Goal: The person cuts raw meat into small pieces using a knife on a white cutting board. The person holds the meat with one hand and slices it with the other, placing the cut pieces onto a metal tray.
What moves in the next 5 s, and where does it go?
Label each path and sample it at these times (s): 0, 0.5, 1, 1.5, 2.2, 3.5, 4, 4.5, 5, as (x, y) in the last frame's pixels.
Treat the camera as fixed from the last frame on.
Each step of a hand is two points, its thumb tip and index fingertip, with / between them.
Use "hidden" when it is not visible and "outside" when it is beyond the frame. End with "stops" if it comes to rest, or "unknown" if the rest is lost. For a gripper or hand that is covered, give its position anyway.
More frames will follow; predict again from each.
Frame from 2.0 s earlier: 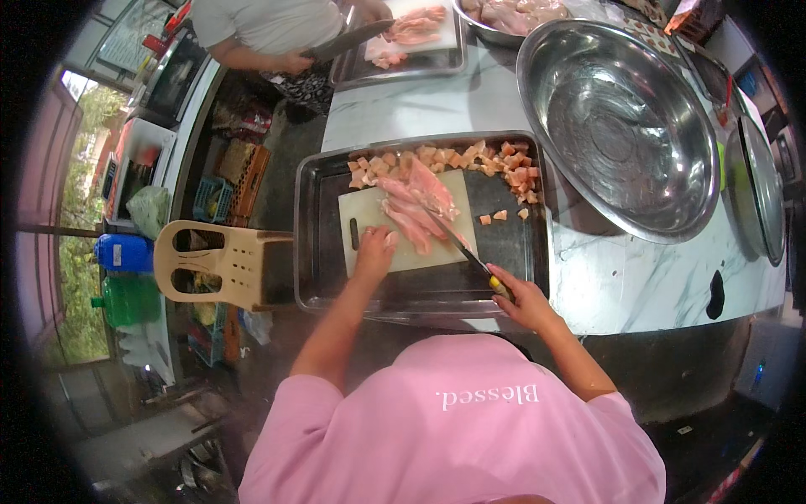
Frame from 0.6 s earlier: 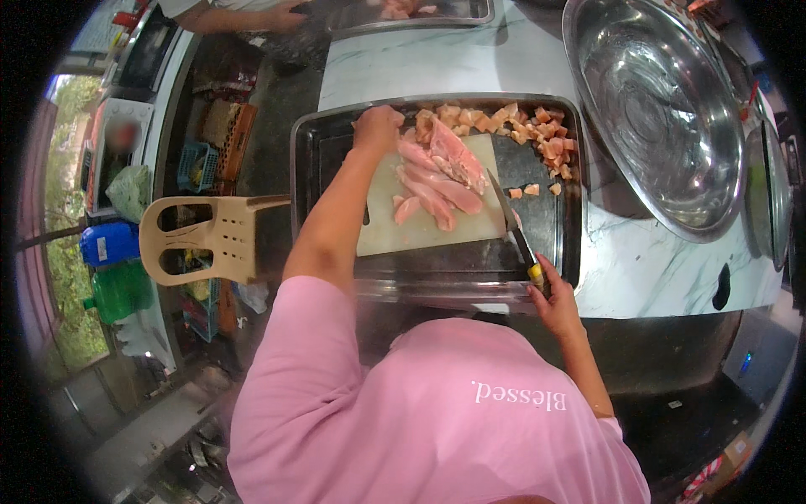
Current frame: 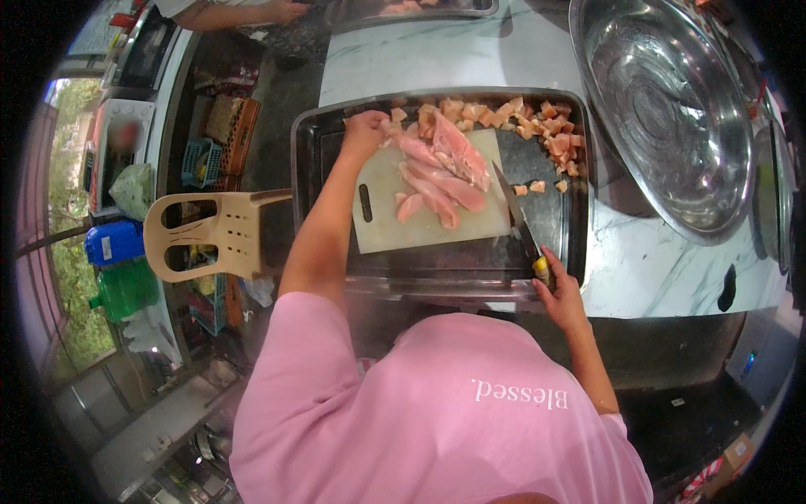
knife with yellow handle: (528, 237) (526, 233) (526, 233) (524, 244) (465, 251) (516, 222) (505, 244) (460, 252) (433, 223)
small cube of raw meat: (383, 125) (372, 73) (364, 71) (356, 129) hidden hidden hidden hidden hidden
short piece of raw meat: (409, 207) (409, 207) (409, 207) (409, 207) (407, 201) (380, 178) hidden hidden hidden
left hand: (383, 130)/(385, 118) (369, 82)/(363, 63) (362, 75)/(354, 61) (367, 141)/(360, 127) (412, 213)/(403, 199) (396, 191)/(401, 178) (424, 217)/(426, 205) (408, 202)/(404, 200) (409, 202)/(402, 200)
right hand: (538, 282)/(545, 246) (535, 282)/(543, 245) (535, 281)/(544, 245) (533, 286)/(539, 249) (485, 286)/(487, 257) (524, 275)/(534, 246) (519, 296)/(528, 267) (480, 290)/(485, 266) (453, 260)/(459, 238)

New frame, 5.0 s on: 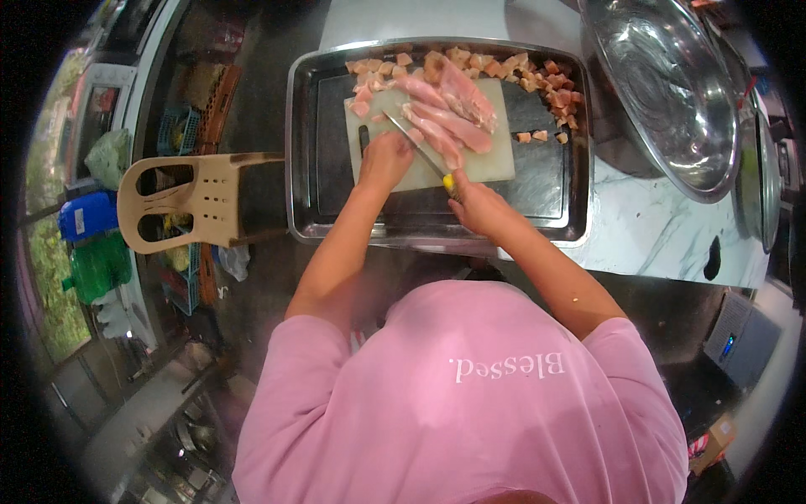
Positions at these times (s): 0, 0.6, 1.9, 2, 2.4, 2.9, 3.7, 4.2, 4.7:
knife with yellow handle: (435, 168) (480, 188) (557, 193) (558, 192) (557, 194) (556, 193) (478, 213) (514, 195) (518, 207)
thick raw meat strip: (456, 127) (456, 127) (456, 127) (456, 127) (456, 127) (457, 135) (384, 119) (414, 157) (407, 159)
thin curved raw meat strip: (437, 137) (437, 137) (437, 137) (437, 137) (437, 137) (437, 137) (437, 137) (437, 137) (415, 137)
left hand: (407, 149)/(400, 146) (417, 147)/(406, 129) (361, 67)/(352, 58) (368, 82)/(354, 69) (372, 76)/(366, 58) (436, 141)/(437, 114) (375, 121)/(373, 114) (396, 152)/(397, 133) (387, 141)/(401, 130)
right hand: (455, 206)/(460, 184) (496, 230)/(503, 207) (554, 235)/(560, 221) (554, 235)/(559, 220) (554, 232)/(557, 217) (554, 231)/(557, 214) (512, 240)/(504, 217) (552, 230)/(546, 200) (549, 250)/(550, 220)

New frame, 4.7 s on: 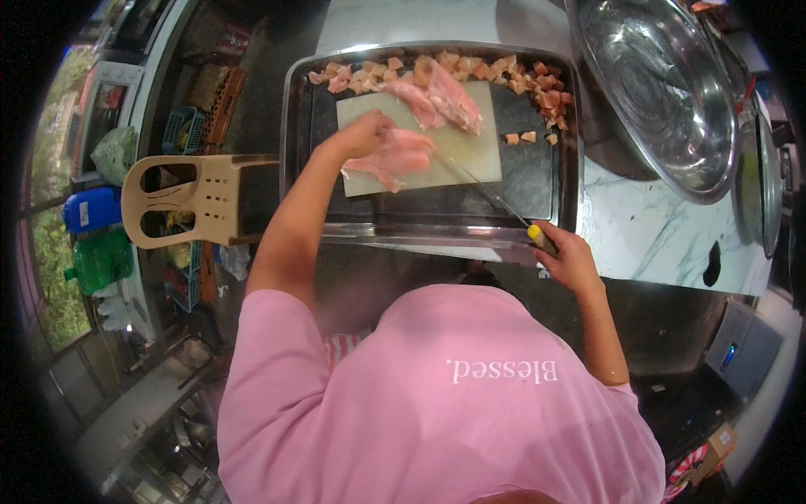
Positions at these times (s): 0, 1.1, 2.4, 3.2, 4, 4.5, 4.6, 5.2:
knife with yellow handle: (506, 208) (514, 217) (505, 193) (501, 206) (470, 197) (508, 194) (515, 182) (489, 189)
thick raw meat strip: (398, 160) (378, 152) (348, 125) (413, 161) (417, 164) (378, 138) (399, 151) (420, 171)
thin curved raw meat strip: (405, 139) (383, 136) (396, 136) (372, 120) (362, 123) stops
left hand: (380, 143)/(393, 132) (373, 173)/(367, 146) (343, 106)/(348, 102) (359, 131)/(356, 111) (401, 170)/(409, 153) (372, 155)/(371, 128) (394, 161)/(398, 129) (431, 161)/(410, 145)
right hand: (538, 252)/(539, 222) (533, 260)/(537, 233) (523, 238)/(528, 211) (520, 249)/(524, 222) (490, 234)/(491, 210) (532, 231)/(534, 206) (538, 226)/(542, 197) (508, 234)/(514, 204)

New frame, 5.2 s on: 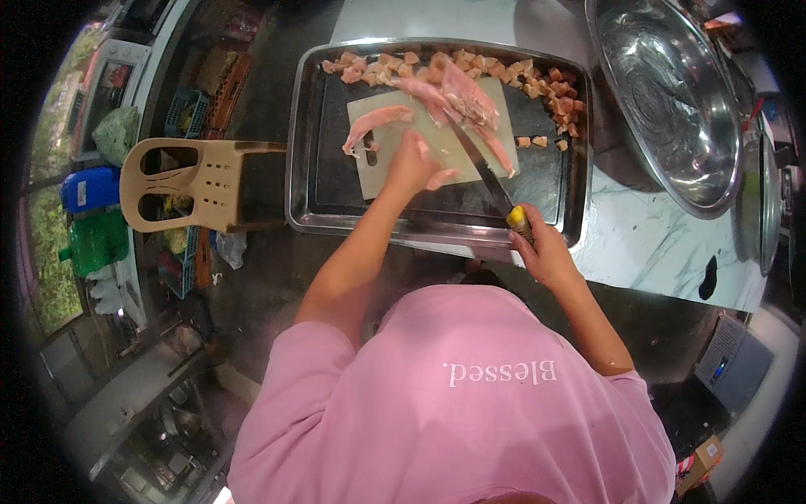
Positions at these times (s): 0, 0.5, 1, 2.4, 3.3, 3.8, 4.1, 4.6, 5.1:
knife with yellow handle: (497, 189) (502, 192) (474, 181) (479, 186) (538, 198) (493, 213) (483, 196) (462, 186) (444, 165)
thick raw meat strip: (428, 168) (438, 152) (429, 151) (432, 152) (410, 141) (405, 145) (406, 135) (411, 131) (417, 134)
left hand: (440, 158)/(420, 141) (416, 143)/(391, 131) (411, 143)/(404, 138) (411, 143)/(400, 137) (407, 158)/(411, 116) (391, 167)/(388, 129) (419, 149)/(411, 117) (415, 152)/(405, 132) (421, 151)/(413, 135)
right hand: (515, 235)/(522, 206) (518, 233)/(525, 204) (498, 216)/(501, 192) (500, 222)/(505, 195) (548, 240)/(555, 216) (516, 247)/(516, 222) (507, 235)/(510, 210) (482, 225)/(488, 200) (463, 206)/(469, 184)

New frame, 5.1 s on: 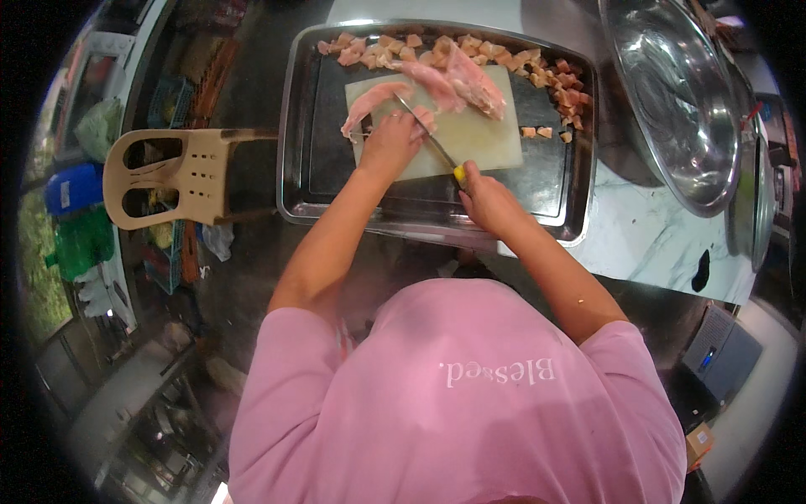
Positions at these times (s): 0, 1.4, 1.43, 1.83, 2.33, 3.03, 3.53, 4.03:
knife with yellow handle: (445, 155) (476, 156) (476, 155) (469, 163) (459, 182) (430, 174) (476, 154) (449, 193)
thick raw meat strip: (416, 122) (407, 128) (410, 128) (406, 130) (402, 134) (401, 137) (397, 143) (395, 144)
left hand: (420, 140)/(412, 123) (409, 137)/(407, 129) (412, 137)/(408, 128) (410, 138)/(396, 138) (410, 150)/(396, 141) (404, 151)/(401, 141) (402, 149)/(393, 141) (397, 156)/(389, 154)
right hand: (465, 198)/(470, 175) (494, 202)/(499, 176) (493, 201)/(499, 176) (486, 207)/(495, 180) (482, 217)/(487, 194) (449, 210)/(455, 188) (496, 193)/(504, 173) (475, 230)/(479, 209)

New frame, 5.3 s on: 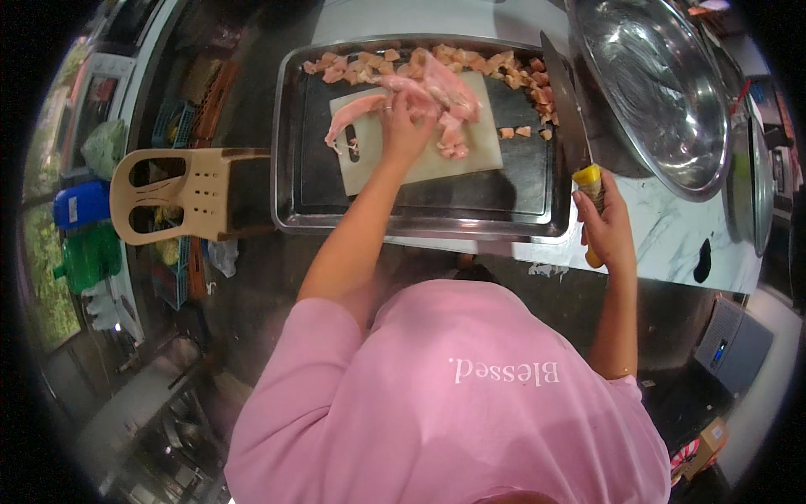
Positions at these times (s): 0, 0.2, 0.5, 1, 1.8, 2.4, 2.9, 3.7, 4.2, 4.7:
knife with yellow handle: (578, 149) (570, 181) (571, 190) (543, 202) (459, 181) (437, 159) (415, 141) (436, 139) (408, 137) (429, 168)
thin curved raw meat strip: (351, 110) (351, 110) (351, 110) (351, 110) (400, 132) (395, 135) (393, 141) (400, 138) (392, 140) (394, 145)
handful of diced raw meat: (443, 130) (451, 126) (482, 125) (539, 115) stops
left hand: (435, 115)/(415, 92) (458, 133)/(431, 97) (496, 143)/(482, 112) (413, 118)/(407, 92) (394, 146)/(393, 134) (397, 145)/(392, 135) (396, 152)/(389, 139) (406, 144)/(398, 133) (402, 151)/(395, 140) (396, 155)/(390, 145)
right hand: (575, 194)/(582, 181) (570, 222)/(576, 208) (571, 234)/(578, 222) (553, 242)/(562, 223) (479, 219)/(486, 197) (458, 196)/(467, 179) (437, 176)/(443, 158) (455, 177)/(464, 158) (432, 170)/(438, 150) (450, 199)/(454, 180)

